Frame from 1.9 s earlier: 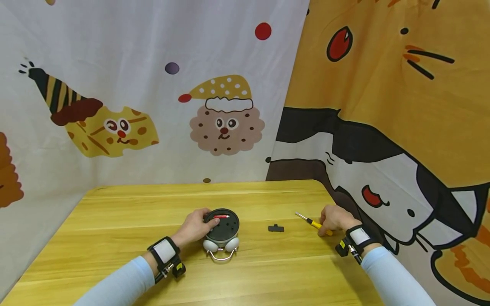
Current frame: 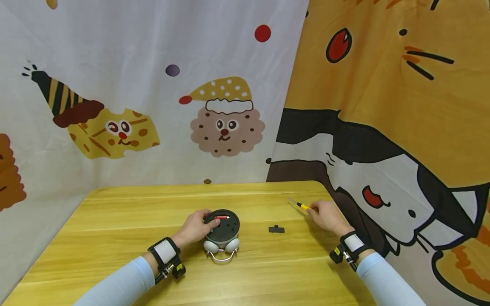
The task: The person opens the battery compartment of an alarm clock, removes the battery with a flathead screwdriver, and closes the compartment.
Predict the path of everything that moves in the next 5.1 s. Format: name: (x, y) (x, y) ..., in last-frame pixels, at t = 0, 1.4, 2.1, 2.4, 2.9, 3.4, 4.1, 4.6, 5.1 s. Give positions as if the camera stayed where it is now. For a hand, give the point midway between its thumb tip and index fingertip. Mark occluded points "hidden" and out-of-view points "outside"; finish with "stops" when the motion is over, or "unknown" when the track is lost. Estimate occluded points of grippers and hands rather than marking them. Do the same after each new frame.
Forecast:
yellow-handled flathead screwdriver: (304, 207) (283, 203) (288, 204) (286, 199) (290, 197) (283, 195) (277, 193) (265, 196) (254, 201)
right hand: (312, 212) (287, 203) (290, 188) (292, 184) (295, 180) (290, 181) (282, 181) (272, 183) (261, 186)

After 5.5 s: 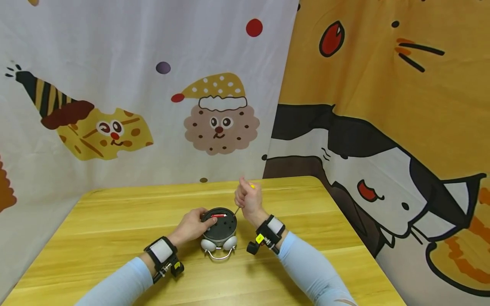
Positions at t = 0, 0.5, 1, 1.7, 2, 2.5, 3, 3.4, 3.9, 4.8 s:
yellow-handled flathead screwdriver: (243, 201) (239, 200) (238, 200) (234, 202) (240, 200) (242, 204) (236, 202) (239, 201) (235, 202) (240, 199)
right hand: (246, 188) (240, 191) (238, 191) (232, 194) (242, 190) (253, 189) (245, 188) (242, 188) (236, 192) (249, 185)

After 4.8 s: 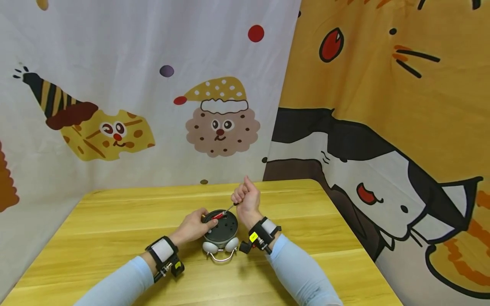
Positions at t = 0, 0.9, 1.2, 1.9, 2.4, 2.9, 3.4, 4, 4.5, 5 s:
yellow-handled flathead screwdriver: (240, 201) (243, 202) (245, 200) (257, 199) (261, 195) (258, 203) (258, 204) (258, 206) (264, 205) (269, 207)
right hand: (249, 186) (252, 186) (252, 184) (256, 189) (255, 196) (254, 206) (257, 207) (254, 207) (260, 204) (265, 206)

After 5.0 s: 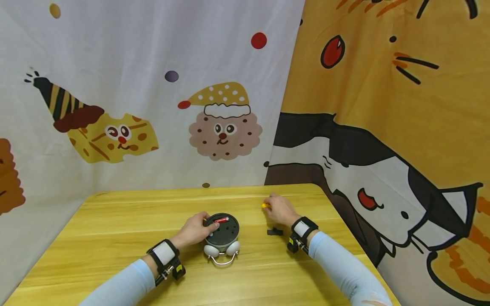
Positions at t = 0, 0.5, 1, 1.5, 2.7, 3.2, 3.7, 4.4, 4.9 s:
yellow-handled flathead screwdriver: (270, 210) (274, 212) (275, 213) (275, 213) hidden hidden hidden (281, 218) (281, 218)
right hand: (266, 209) (269, 210) (271, 211) (271, 211) (262, 206) (253, 206) (245, 209) (236, 216) (231, 224)

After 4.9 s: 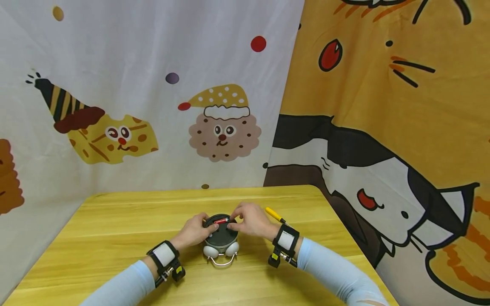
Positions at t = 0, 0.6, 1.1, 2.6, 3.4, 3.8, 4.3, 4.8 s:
red battery: (220, 221) (221, 221) (221, 221) (218, 220) (218, 219) (219, 219) (221, 216) (230, 212)
right hand: (231, 225) (230, 226) (229, 226) (220, 220) (218, 220) (217, 221) (221, 217) (228, 216)

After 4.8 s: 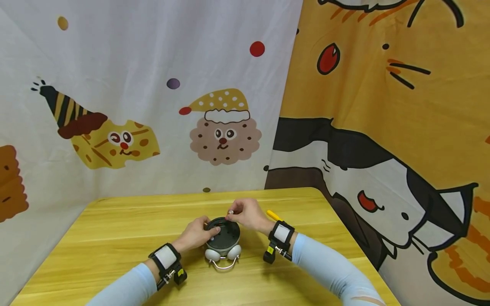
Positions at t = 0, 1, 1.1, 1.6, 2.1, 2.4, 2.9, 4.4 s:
red battery: (231, 214) (245, 208) (249, 209) (257, 211) (261, 216) (262, 218) (262, 220) (260, 221)
right hand: (229, 218) (242, 208) (245, 208) (255, 211) (260, 217) (262, 219) (263, 223) (263, 225)

